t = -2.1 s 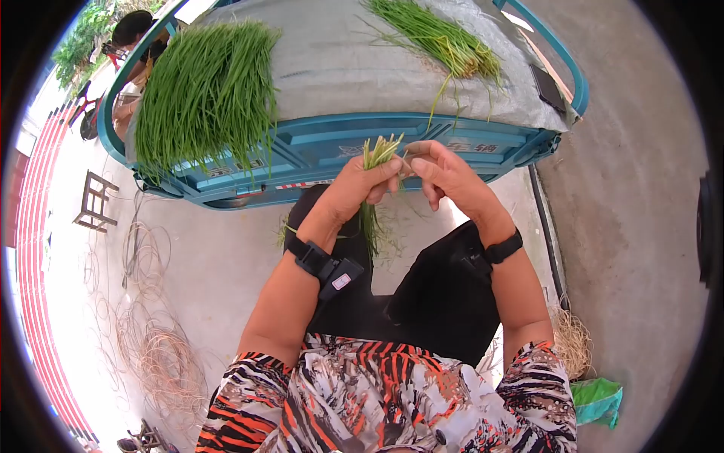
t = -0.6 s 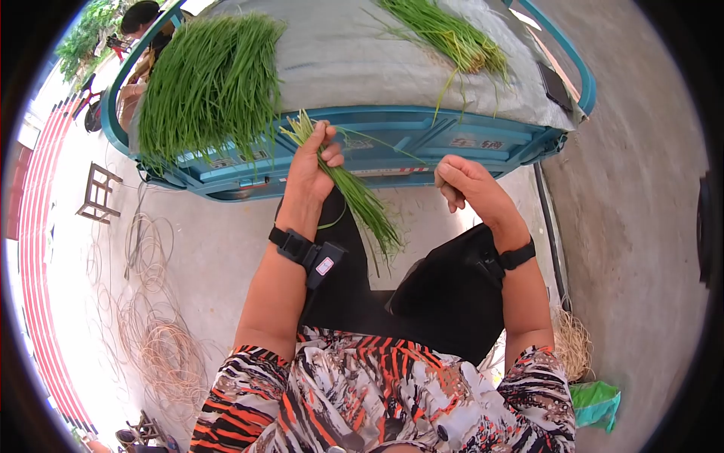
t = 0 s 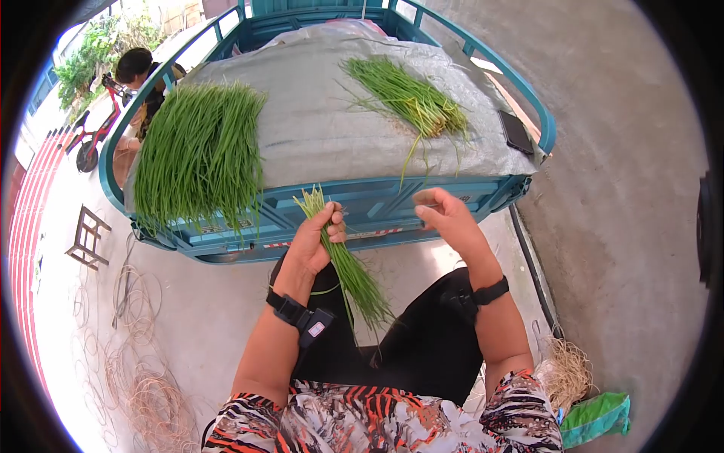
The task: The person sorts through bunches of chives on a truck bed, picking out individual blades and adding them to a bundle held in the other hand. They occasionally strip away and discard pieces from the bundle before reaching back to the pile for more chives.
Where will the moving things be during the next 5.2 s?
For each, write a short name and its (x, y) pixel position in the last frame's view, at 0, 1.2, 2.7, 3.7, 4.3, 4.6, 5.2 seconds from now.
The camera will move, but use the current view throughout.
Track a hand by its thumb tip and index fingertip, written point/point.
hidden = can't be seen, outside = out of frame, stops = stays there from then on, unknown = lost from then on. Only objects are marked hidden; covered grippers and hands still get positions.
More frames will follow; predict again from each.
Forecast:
bundle of green chives: (343, 258) (336, 251) (343, 264) (323, 259) (322, 257) (323, 252) (341, 257)
single chive stalk: hidden (418, 133) (365, 244) (348, 240) (347, 237) (341, 234) hidden
left hand: (328, 205)/(335, 208) (337, 204)/(346, 207) (347, 208)/(354, 211) (287, 200)/(293, 199) (284, 201)/(289, 200) (283, 200)/(289, 199) (329, 204)/(337, 204)
right hand: (419, 210)/(416, 200) (440, 155)/(442, 152) (364, 242)/(360, 239) (398, 274)/(395, 279) (410, 271)/(401, 274) (409, 268)/(397, 273) (385, 129)/(382, 119)

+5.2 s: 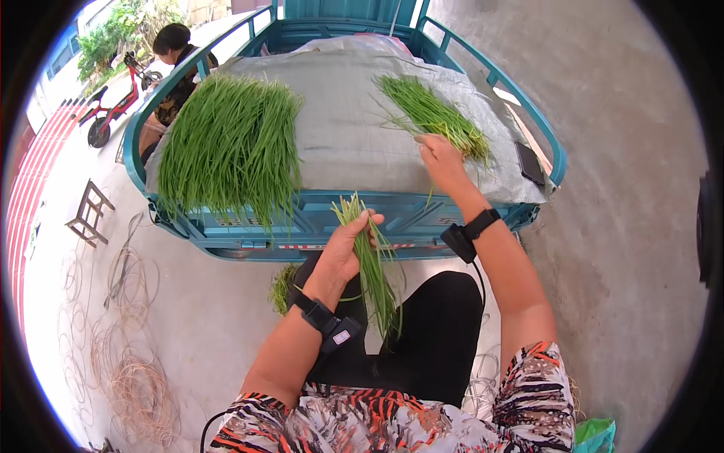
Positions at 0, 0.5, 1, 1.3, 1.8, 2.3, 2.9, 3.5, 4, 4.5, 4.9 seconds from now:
bundle of green chives: (370, 263) (368, 260) (370, 267) (369, 265) (376, 267) (376, 261) (385, 269) (386, 264) (384, 261) (373, 259) (377, 263)
single chive stalk: hidden hidden hidden hidden (418, 134) (396, 214) (410, 244) hidden hidden hidden hidden
single chive stalk: hidden hidden hidden hidden hidden hidden hidden hidden hidden (457, 151) (399, 221)
left hand: (364, 212)/(371, 213) (369, 211)/(375, 214) (363, 212)/(369, 215) (369, 214)/(373, 218) (381, 216)/(381, 219) (404, 229)/(407, 226) (410, 239)/(412, 246) (404, 227)/(407, 237) (393, 219)/(398, 229) (382, 215)/(388, 221) (403, 231)/(407, 226)
right hand: (422, 149)/(419, 139) (407, 144)/(412, 136) (412, 146)/(419, 141) (416, 144)/(420, 144) (431, 144)/(434, 138) (422, 229)/(419, 215) (422, 237)/(420, 235) (458, 185)/(457, 181) (456, 155)/(458, 153) (474, 181)/(472, 181) (440, 241)/(443, 238)

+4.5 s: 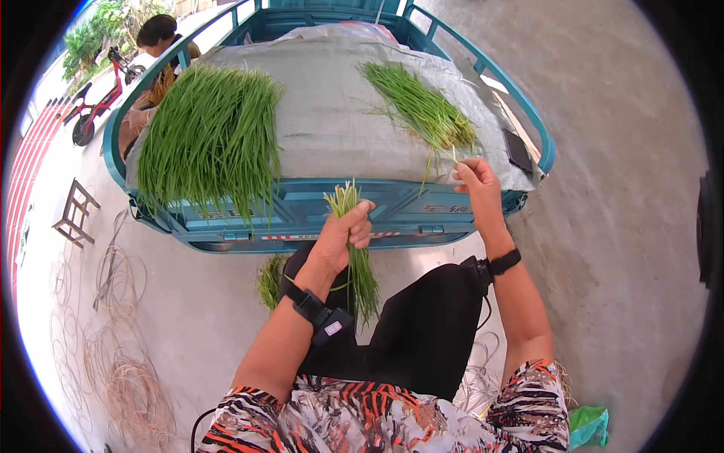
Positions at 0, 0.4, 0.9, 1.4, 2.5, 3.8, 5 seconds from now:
bundle of green chives: (356, 249) (361, 253) (361, 259) (352, 257) (359, 267) (338, 255) (327, 253)
single chive stalk: (443, 136) (383, 209) (384, 222) (378, 224) (389, 241) (374, 229) (331, 222)
left hand: (365, 203)/(371, 209) (387, 219)/(391, 214) (392, 228)/(391, 235) (379, 224)/(379, 228) (392, 238)/(393, 241) (310, 194)/(314, 192) (290, 194)/(295, 194)
right hand: (461, 167)/(459, 167) (426, 229)/(429, 226) (399, 232)/(401, 230) (424, 240)/(421, 235) (408, 238)/(406, 236) (418, 246)/(408, 255) (437, 248)/(429, 246)

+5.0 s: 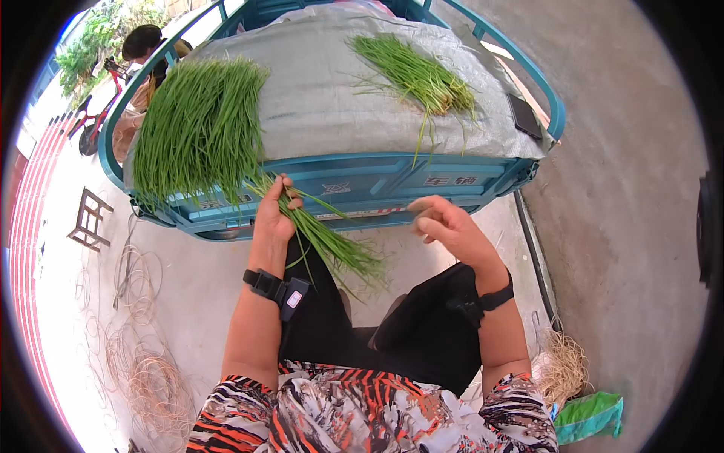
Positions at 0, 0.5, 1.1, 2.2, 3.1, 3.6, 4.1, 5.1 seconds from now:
bundle of green chives: (318, 233) (344, 240) (337, 236) (347, 235) (319, 230) (320, 230) (333, 232) (344, 248)
single chive stalk: hidden hidden (411, 124) (390, 226) (361, 203) (360, 198) (361, 203) hidden
left hand: (276, 177)/(281, 176) (340, 181)/(346, 183) (329, 175)/(335, 179) (347, 180)/(355, 181) (282, 173)/(287, 171) (275, 173)/(281, 172) (308, 172)/(315, 171) (348, 188)/(353, 192)
right hand: (427, 223)/(419, 221) (430, 123)/(435, 107) (423, 138)/(427, 160) (378, 218)/(376, 223) (421, 224)/(415, 238) (430, 225)/(416, 224) (390, 205)/(384, 201) (442, 122)/(441, 115)

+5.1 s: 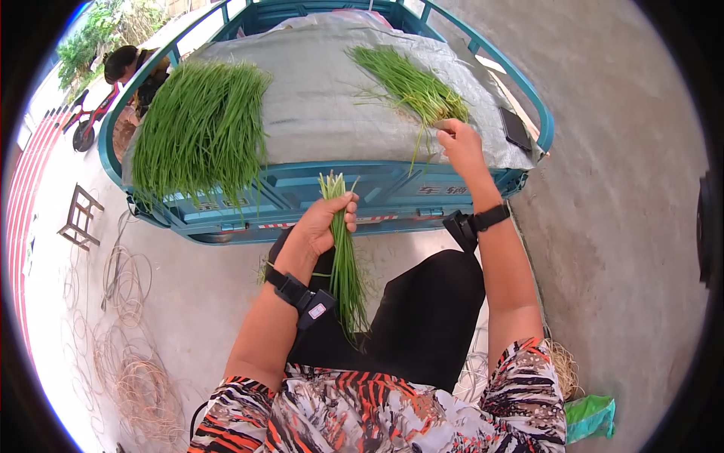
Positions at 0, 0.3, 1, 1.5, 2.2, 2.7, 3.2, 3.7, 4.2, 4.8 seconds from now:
bundle of green chives: (344, 251) (352, 247) (360, 252) (348, 244) (340, 241) (355, 250) (353, 247) (352, 250) (350, 247) (332, 236)
single chive stalk: hidden hidden hidden (432, 104) (400, 246) (379, 234) (372, 232) (372, 238) (371, 241) (372, 213)
left hand: (349, 193)/(354, 198) (361, 195)/(365, 201) (367, 196)/(371, 202) (352, 190)/(356, 196) (344, 188)/(349, 190) (384, 212)/(390, 216) (379, 213)/(380, 214) (379, 217)/(376, 218) (370, 205)/(371, 207) (313, 176)/(318, 180)
right hand: (439, 133)/(437, 127) (429, 122)/(437, 125) (425, 121)/(432, 124) (453, 114)/(453, 121) (442, 176)/(439, 186) (399, 190)/(401, 197) (385, 207)/(390, 194) (419, 177)/(425, 170) (421, 175)/(416, 178) (394, 223)/(389, 233)

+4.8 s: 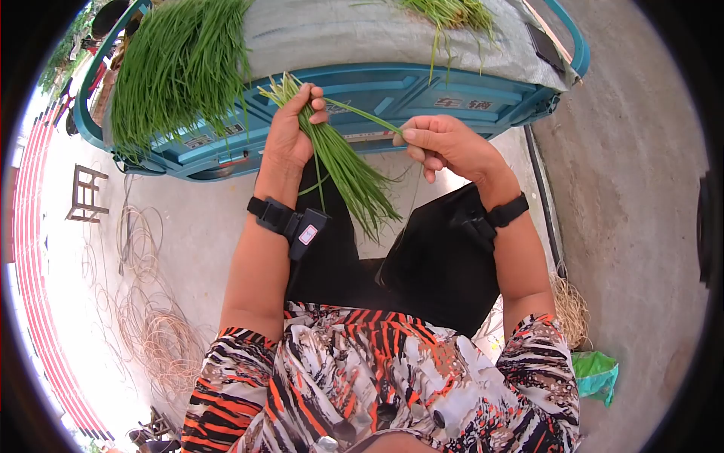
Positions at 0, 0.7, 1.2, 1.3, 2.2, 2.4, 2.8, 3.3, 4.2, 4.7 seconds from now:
bundle of green chives: (333, 152) (321, 152) (322, 153) (326, 152) (350, 152) (353, 158) (351, 155) (348, 158) (357, 165) (350, 161)
single chive stalk: (379, 121) (363, 127) (336, 114) hidden hidden hidden hidden hidden hidden hidden
single chive stalk: hidden hidden hidden hidden hidden hidden (455, 1) outside (395, 144) (393, 133)
left hand: (304, 85)/(311, 88) (270, 91)/(276, 95) (283, 89)/(290, 90) (295, 89)/(300, 90) (346, 88)/(353, 91) (347, 90)/(354, 94) (344, 91)/(351, 95) (336, 91)/(340, 96) (395, 140)/(396, 145) (391, 131)/(387, 135)
right hand: (406, 133)/(401, 145) (435, 158)/(424, 161) (434, 140)/(423, 131) (438, 116)/(432, 103) (451, 21)/(450, 30) (468, 18)/(463, 32) (482, 15)/(473, 27) (549, 24)/(539, 27) (413, 141)/(426, 144) (438, 113)/(443, 128)

